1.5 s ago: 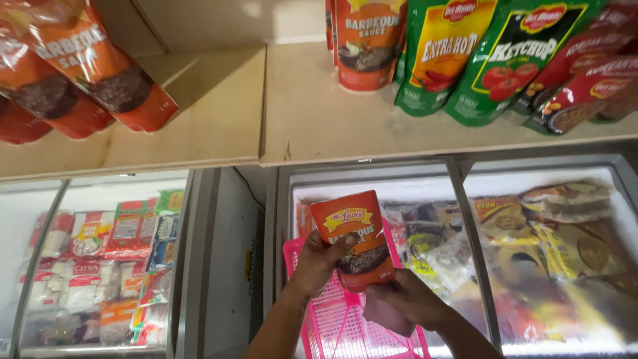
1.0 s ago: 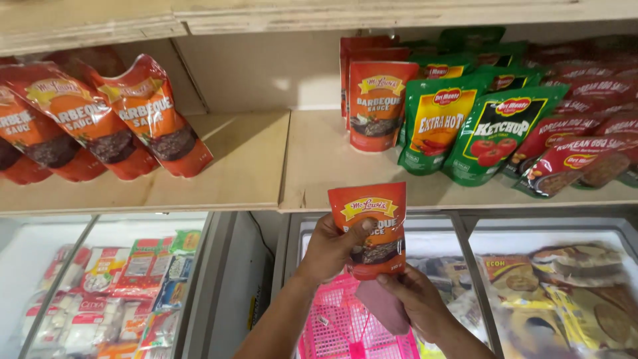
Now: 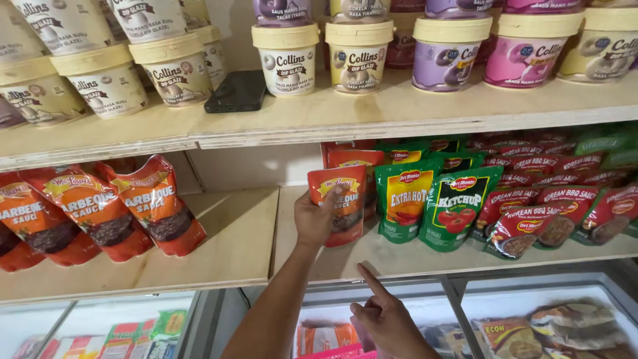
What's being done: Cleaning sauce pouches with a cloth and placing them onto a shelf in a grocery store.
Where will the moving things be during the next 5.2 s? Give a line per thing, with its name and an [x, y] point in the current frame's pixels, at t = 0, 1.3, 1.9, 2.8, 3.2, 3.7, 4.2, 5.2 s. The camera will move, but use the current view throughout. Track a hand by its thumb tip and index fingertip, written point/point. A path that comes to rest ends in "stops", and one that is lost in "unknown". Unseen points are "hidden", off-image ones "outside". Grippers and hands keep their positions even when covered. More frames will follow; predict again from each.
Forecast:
small orange barbecue sauce pouch: [339, 204] [355, 200] [353, 195] stops
pink plastic basket: [339, 354] [339, 354] [339, 354] [339, 354] outside outside outside outside
left hand: [339, 190]/[340, 187] [349, 227]/[340, 208] [349, 231]/[327, 206] unknown
right hand: [353, 312]/[361, 266] [356, 315]/[362, 266] [355, 314]/[361, 264] outside outside outside outside outside

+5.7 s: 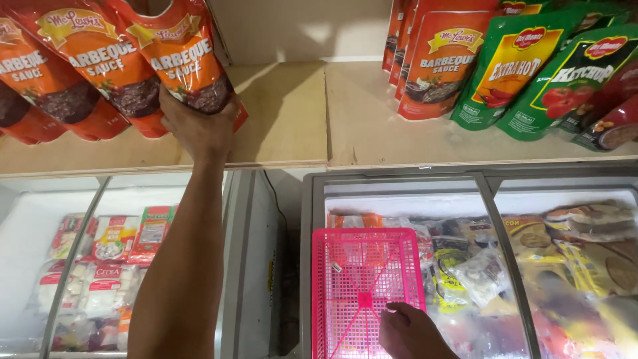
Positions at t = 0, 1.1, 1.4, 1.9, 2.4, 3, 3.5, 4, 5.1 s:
pink cleaning cloth: hidden hidden [400, 340] hidden hidden hidden hidden [272, 314] [276, 317]
pink plastic basket: [367, 295] [367, 295] [367, 295] [368, 303] [315, 294] [249, 295] [234, 284] [201, 276] [201, 276]
large orange barbecue sauce pouch: [189, 65] [365, 288] [357, 299] [214, 295] stops
large orange barbecue sauce pouch: [115, 70] [115, 70] [115, 70] [115, 70] [115, 70] [115, 70] [115, 70] [126, 103] [214, 255]
left hand: [234, 98]/[155, 79] [380, 323]/[343, 290] [370, 329]/[325, 293] [331, 313]/[311, 284] [281, 306]/[267, 273] [220, 308]/[208, 274] [214, 288]/[203, 257] [162, 117]/[80, 87] [232, 304]/[221, 273]
right hand: [389, 319]/[385, 311] [383, 317]/[378, 304] [393, 345]/[388, 315] [408, 301]/[413, 303] [371, 287]/[373, 296] [311, 297]/[321, 304] [291, 275]/[305, 273] [266, 293]/[273, 293] [269, 287]/[273, 289]

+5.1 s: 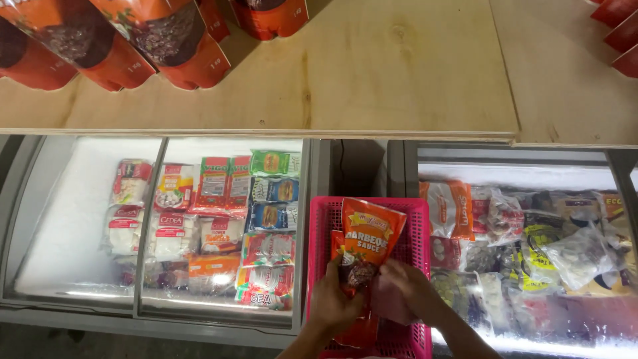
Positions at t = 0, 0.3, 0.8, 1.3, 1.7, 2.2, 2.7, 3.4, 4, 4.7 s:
pink cleaning cloth: [392, 299] [390, 299] [397, 302] [405, 305] [421, 285] [430, 291] [408, 264] [373, 223] [403, 192] hidden
large orange barbecue sauce pouch: [367, 247] [358, 257] [333, 266] stops
large orange barbecue sauce pouch: [171, 38] [171, 38] [171, 38] [156, 20] [333, 222] [402, 276] [406, 287] [411, 286] [423, 282] [423, 282]
large orange barbecue sauce pouch: [271, 15] [271, 15] [271, 15] [271, 15] [271, 15] [271, 15] [271, 15] outside outside [394, 270]
left hand: [359, 289]/[341, 253] [362, 288]/[329, 257] [234, 94]/[135, 70] [208, 66]/[132, 35] [363, 258]/[319, 209] [403, 310]/[377, 266] [407, 320]/[391, 297] [294, 19]/outside [327, 47]/[287, 17] [404, 317]/[373, 270]
right hand: [386, 268]/[380, 266] [377, 270]/[374, 263] [395, 278]/[392, 270] [403, 280]/[400, 273] [423, 263]/[417, 259] [436, 256]/[431, 266] [421, 267]/[434, 273] [372, 214]/[361, 206] [419, 184]/[395, 127] [421, 286]/[415, 256]

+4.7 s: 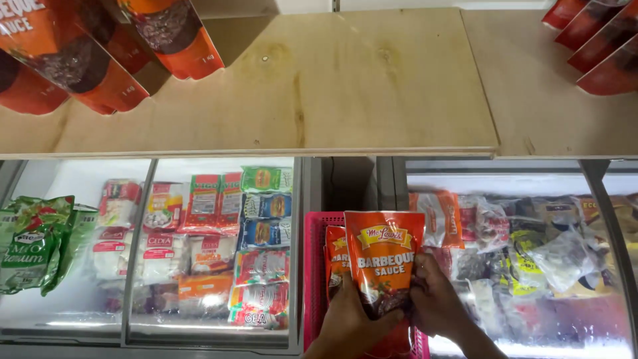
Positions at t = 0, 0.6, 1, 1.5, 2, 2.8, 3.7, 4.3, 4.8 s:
pink cleaning cloth: hidden hidden [358, 246] [337, 223] [392, 270] hidden [338, 251] [369, 254] hidden
large orange barbecue sauce pouch: [385, 274] [376, 272] [359, 287] stops
large orange barbecue sauce pouch: [174, 35] [174, 35] [174, 35] outside [256, 100] [338, 277] [333, 282] [327, 288] [327, 288]
large orange barbecue sauce pouch: [65, 55] [65, 55] [65, 55] [65, 55] [65, 55] [65, 55] [65, 55] [166, 103] [380, 279]
left hand: [398, 317]/[365, 275] [374, 296]/[350, 290] [267, 171]/[249, 153] [200, 36]/[108, 9] [289, 158]/[224, 110] [343, 301]/[311, 276] [167, 116]/[71, 94] [207, 141]/[105, 97] [383, 323]/[355, 261]
right hand: [411, 287]/[403, 259] [409, 280]/[404, 250] [367, 233]/[340, 216] [346, 203]/[317, 196] [402, 253]/[375, 218] [370, 298]/[358, 257] [340, 232]/[316, 213] [373, 241]/[348, 213] [395, 280]/[388, 281]

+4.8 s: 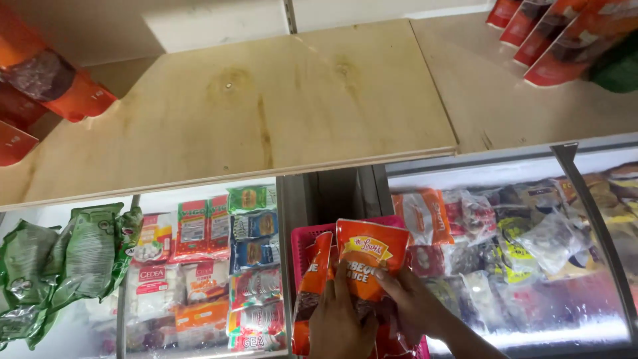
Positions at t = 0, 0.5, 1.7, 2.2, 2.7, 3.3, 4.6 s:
large orange barbecue sauce pouch: [369, 274] [366, 281] [348, 260] [326, 278] [319, 265] [314, 259] [355, 319]
left hand: [372, 315]/[340, 259] [374, 316]/[337, 273] [337, 259]/[355, 253] [287, 258]/[315, 240] [265, 256]/[296, 237] [287, 246]/[318, 234] [333, 297]/[377, 293]
right hand: [381, 273]/[376, 275] [380, 279]/[374, 283] [381, 293]/[383, 256] [373, 331]/[351, 289] [367, 311]/[367, 279] [334, 330]/[340, 326] [379, 267]/[372, 252]

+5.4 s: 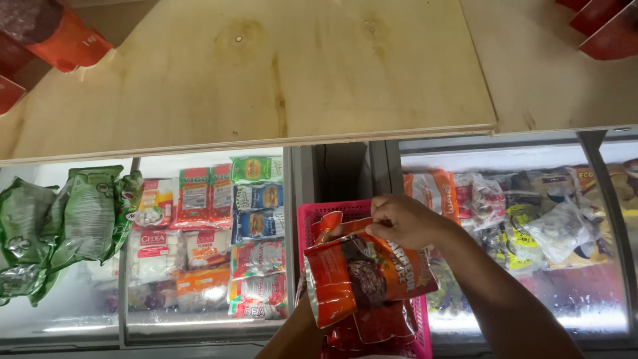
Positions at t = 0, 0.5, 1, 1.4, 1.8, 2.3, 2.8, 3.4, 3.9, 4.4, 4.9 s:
pink cleaning cloth: [390, 212] [382, 192] [388, 202] [318, 264] [321, 248] [331, 237] [361, 230] [420, 244] [454, 216] [443, 193] [399, 209]
large orange barbecue sauce pouch: [367, 271] [362, 262] [366, 266] [357, 258] [351, 255] [353, 244] [352, 234] [339, 239] [349, 245] [358, 259] [364, 265]
left hand: [314, 308]/[339, 306] [316, 292]/[338, 294] [343, 250]/[358, 253] [314, 245]/[336, 236] [306, 231]/[344, 230] [309, 229]/[345, 227] [302, 246]/[336, 242] [299, 246]/[330, 238] [296, 247]/[326, 235] [289, 251]/[316, 235] [316, 226]/[342, 205]
right hand: [369, 233]/[383, 234] [366, 207]/[374, 195] [394, 204]/[387, 196] [326, 283]/[311, 261] [326, 277]/[310, 259] [347, 266]/[338, 243] [352, 273]/[346, 255] [417, 246]/[410, 239] [448, 199]/[441, 213] [425, 190]/[422, 189] [400, 214]/[394, 195]

